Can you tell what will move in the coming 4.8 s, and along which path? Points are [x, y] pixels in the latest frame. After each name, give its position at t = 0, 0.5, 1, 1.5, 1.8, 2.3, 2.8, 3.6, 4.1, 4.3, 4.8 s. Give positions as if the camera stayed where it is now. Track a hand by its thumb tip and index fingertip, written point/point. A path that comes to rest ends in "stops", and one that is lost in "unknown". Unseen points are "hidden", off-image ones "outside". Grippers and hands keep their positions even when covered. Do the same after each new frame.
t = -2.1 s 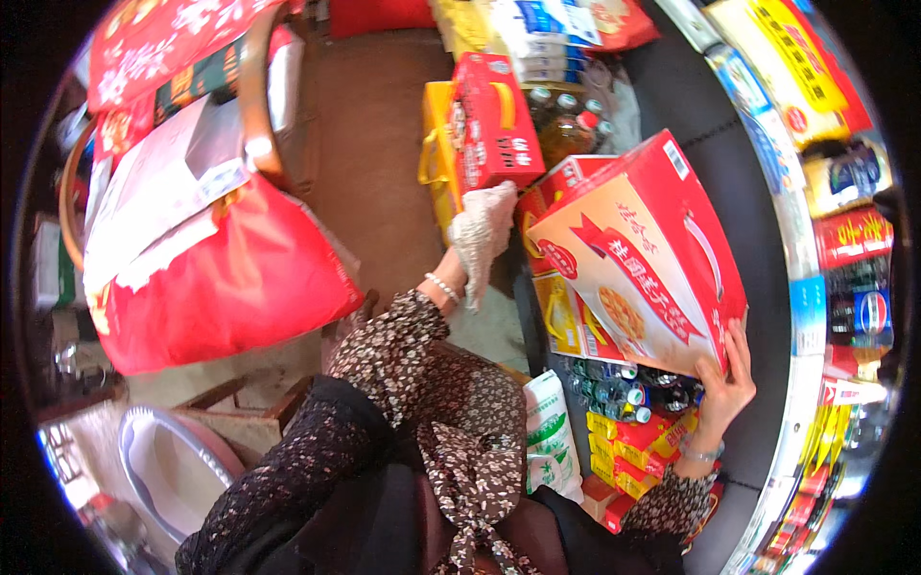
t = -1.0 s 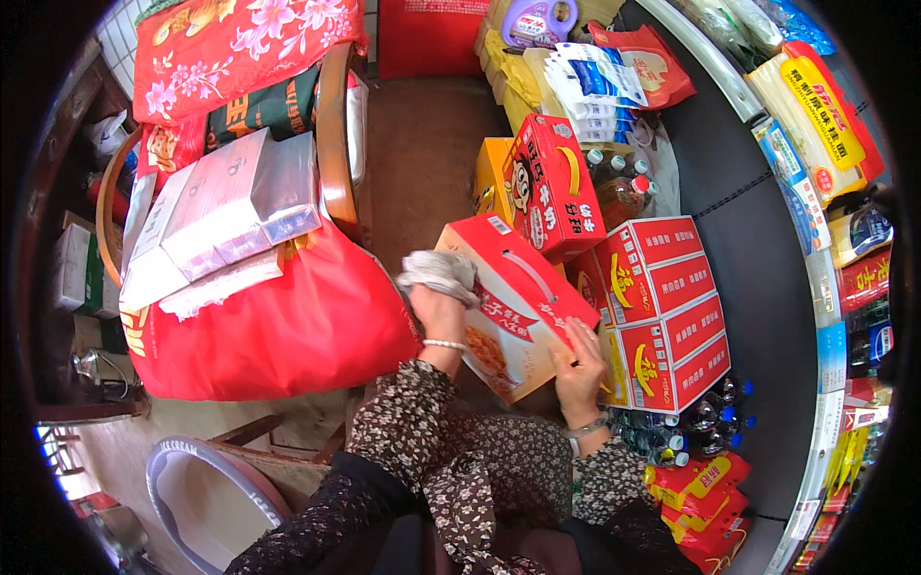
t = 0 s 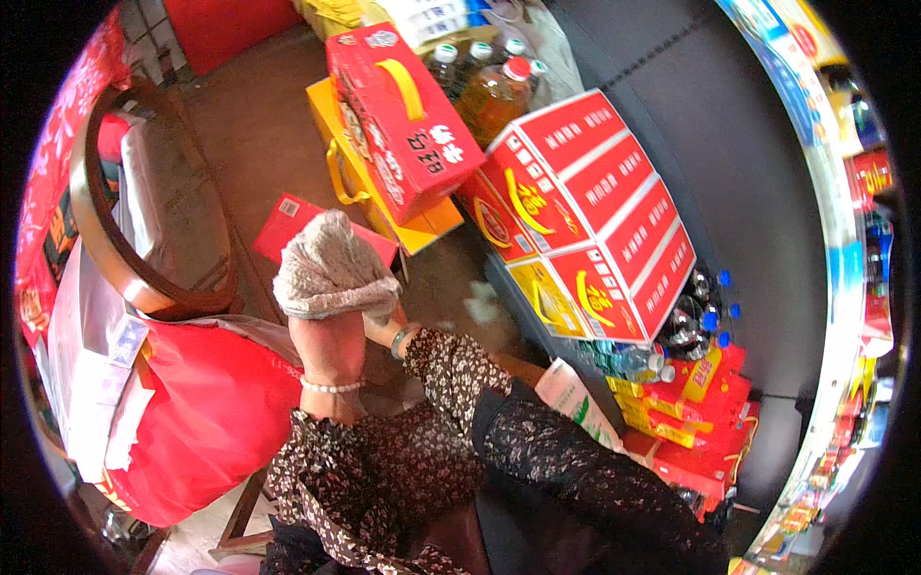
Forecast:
red and cream porridge gift box: [299, 233] [335, 262] stops
grey-white cleaning cloth: [334, 270] [404, 294] [596, 340] [627, 398] [620, 397] [629, 374] [608, 382] [592, 382] [674, 300] [669, 272] [668, 275]
red carton with white stripes and yellow handle: [625, 266] [625, 266] [625, 266] [625, 266] [625, 266] [625, 266] [628, 264] [625, 276] [599, 288] [589, 284] [595, 302]
left hand: [298, 277]/[315, 243] [412, 314]/[412, 278] [555, 376]/[568, 338] [509, 188]/[514, 200] [494, 217]/[481, 219] [551, 263]/[555, 262] [597, 284]/[595, 287] [589, 292]/[585, 299] [545, 308]/[540, 322] [537, 307]/[534, 314] [563, 323]/[561, 324]
right hand: [348, 311]/[341, 282] [465, 312]/[443, 306] [626, 324]/[598, 311] [656, 383]/[641, 373] [636, 382]/[628, 364] [640, 365]/[640, 345] [619, 360]/[624, 340] [597, 367]/[597, 340] [670, 261]/[677, 241] [641, 228]/[644, 226] [642, 227]/[637, 241]

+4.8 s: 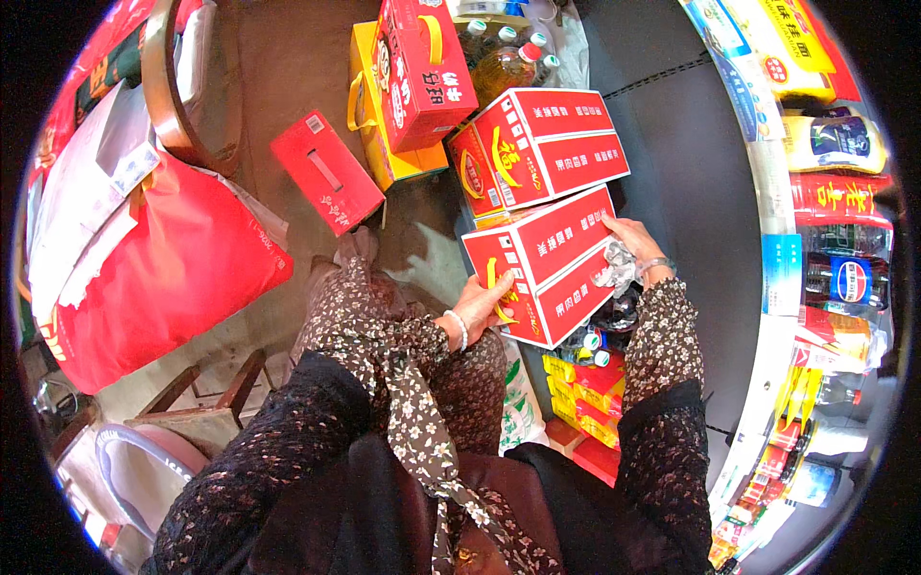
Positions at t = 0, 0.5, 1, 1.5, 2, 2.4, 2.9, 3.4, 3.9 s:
grey-white cleaning cloth: [619, 266] [630, 278] [689, 257] [641, 164] [594, 230] [599, 242] hidden hidden hidden
red carton with white stripes and yellow handle: [544, 266] [547, 280] [596, 236] [572, 138] [582, 125] [588, 144] stops
yellow canned fruit gift box: [492, 220] [492, 220] [492, 220] [492, 220] [492, 220] [492, 220] [492, 220] [545, 242] [531, 248]
left hand: [510, 271]/[508, 275] [520, 306]/[502, 287] [553, 276]/[524, 235] [544, 162]/[531, 157] [548, 145]/[533, 134] [501, 189]/[497, 186] [492, 260]/[478, 254] [490, 256]/[489, 258] [471, 274]/[474, 273]
right hand: [604, 216]/[598, 229] [623, 225]/[616, 239] [690, 191]/[681, 203] [634, 119]/[645, 116] [586, 179]/[621, 146] [609, 203]/[633, 186] [553, 351]/[569, 340] [560, 318]/[582, 307] [565, 312]/[580, 308]

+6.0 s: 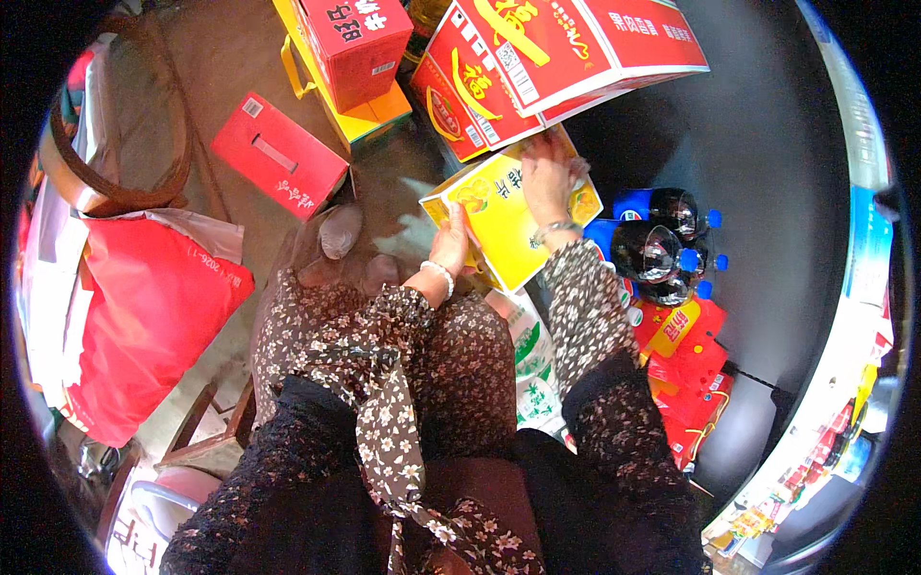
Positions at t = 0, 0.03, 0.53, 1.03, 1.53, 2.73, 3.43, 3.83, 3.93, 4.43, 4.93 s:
grey-white cleaning cloth: [573, 165] [574, 167] [533, 201] [501, 240] [486, 212] [522, 178] [558, 175] [551, 197] [532, 196] [534, 214] [512, 186]
left hand: [452, 200]/[467, 221] [452, 200]/[466, 222] [445, 193]/[469, 209] [423, 201]/[444, 217] [425, 189]/[437, 196] [496, 225]/[498, 219] [473, 211]/[476, 209] [487, 215]/[489, 213] [489, 215]/[489, 211] [492, 202]/[490, 191] [454, 199]/[427, 169]
right hand: [523, 159]/[532, 139] [527, 152]/[537, 133] [492, 213]/[491, 189] [487, 265]/[470, 235] [469, 243]/[463, 206] [474, 184]/[482, 158] [531, 162]/[551, 145] [518, 189]/[535, 174] [507, 212]/[516, 197] [593, 214]/[587, 193] [472, 204]/[493, 169]

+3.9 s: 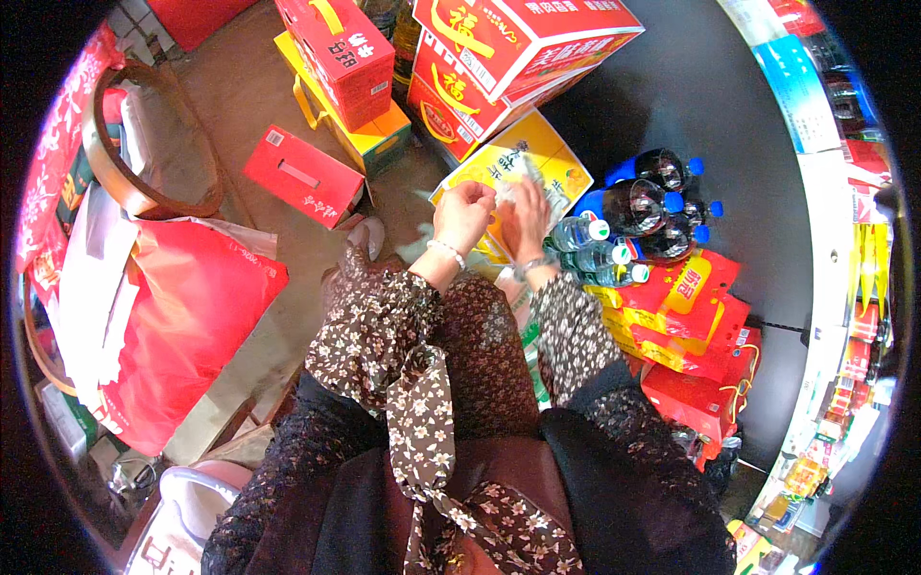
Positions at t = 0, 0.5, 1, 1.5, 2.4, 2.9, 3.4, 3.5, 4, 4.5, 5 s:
grey-white cleaning cloth: [527, 181] [527, 191] [505, 173] [544, 146] [545, 139] [532, 178] [398, 157] [354, 150] [379, 142] [485, 168] [472, 177]
yellow canned fruit gift box: [515, 184] [515, 184] [515, 184] [515, 184] [515, 184] [515, 184] [515, 184] [515, 184] [520, 192] [526, 201] [518, 202]
left hand: [488, 198]/[488, 196] [488, 186]/[485, 177] [456, 191]/[430, 170] [452, 182]/[447, 169] [469, 186]/[471, 176] [462, 180]/[462, 169] [424, 157]/[420, 156] [391, 145]/[389, 143] [405, 154]/[403, 150] [482, 160]/[498, 183] [477, 179]/[483, 197]
right hand: [507, 198]/[513, 184] [579, 182]/[572, 167] [473, 193]/[486, 161] [500, 163]/[512, 144] [515, 144]/[534, 124] [516, 196]/[531, 179] [482, 201]/[479, 178] [470, 228]/[470, 218] [457, 247]/[462, 248] [464, 258]/[469, 257] [455, 257]/[459, 256]

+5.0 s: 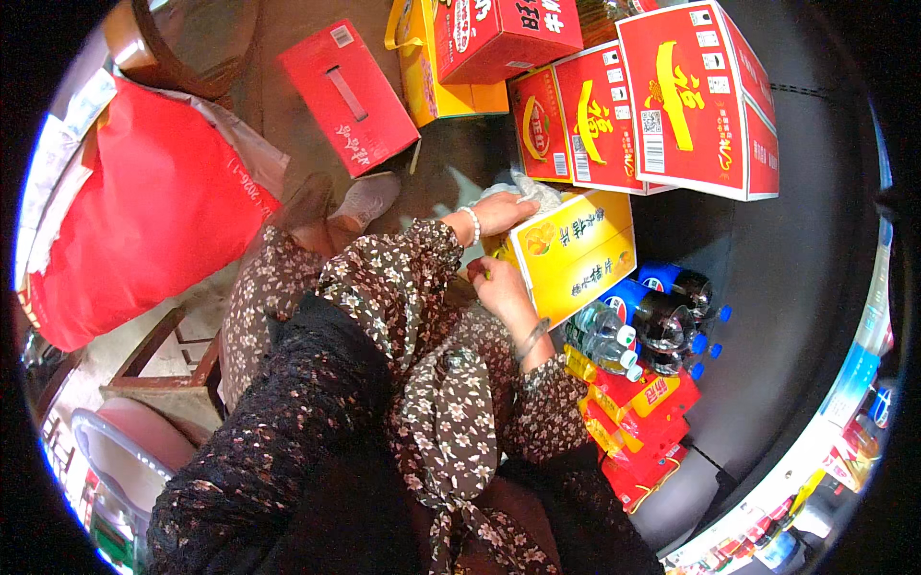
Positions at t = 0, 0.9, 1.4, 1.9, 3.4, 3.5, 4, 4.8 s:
grey-white cleaning cloth: [530, 196] [473, 210] [458, 223] [561, 211] [611, 255] [571, 243] [628, 213] [552, 267]
yellow canned fruit gift box: [566, 253] [560, 248] [563, 249] [585, 249] [571, 247] stops
left hand: [536, 204]/[526, 219] [467, 202]/[483, 214] [468, 208]/[479, 218] [553, 237]/[557, 199] [547, 185]/[545, 181] [547, 188]/[545, 187] [528, 169]/[527, 167] [527, 157]/[528, 155]
right hand: [474, 272]/[475, 269] [530, 283]/[557, 255] [524, 275]/[552, 248] [518, 273]/[547, 253] [583, 267]/[601, 247] [551, 256]/[574, 233] [613, 206]/[633, 205] [512, 287]/[545, 261]

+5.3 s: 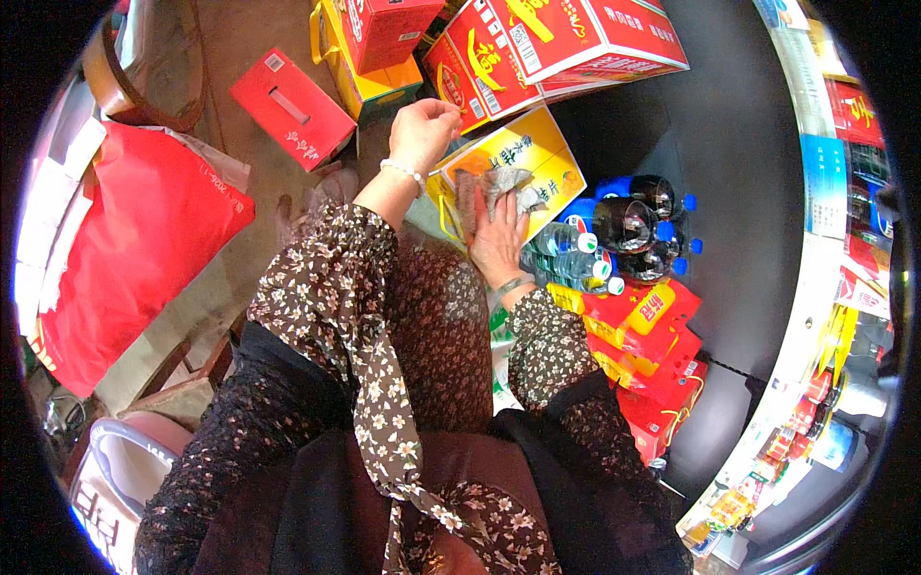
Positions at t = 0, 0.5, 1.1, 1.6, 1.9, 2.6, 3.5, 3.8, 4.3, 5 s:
grey-white cleaning cloth: [497, 190] [527, 134] [514, 171] [542, 194] [547, 185] [544, 180] [482, 160] [453, 188] [467, 171] [490, 156]
left hand: [454, 114]/[457, 117] [457, 190]/[447, 194] [461, 187]/[449, 180] [471, 184]/[449, 175] [463, 186]/[448, 176] [460, 174]/[447, 159] [399, 137]/[389, 128] [415, 145]/[401, 134] [452, 195]/[446, 184] [504, 199]/[498, 163]
right hand: [470, 226]/[478, 186] [502, 148]/[518, 133] [487, 197]/[503, 170] [581, 179]/[610, 155] [520, 181]/[547, 163] [505, 184]/[529, 164] [477, 185]/[478, 156] [460, 229]/[446, 212] [479, 204]/[473, 176] [494, 193]/[508, 161]

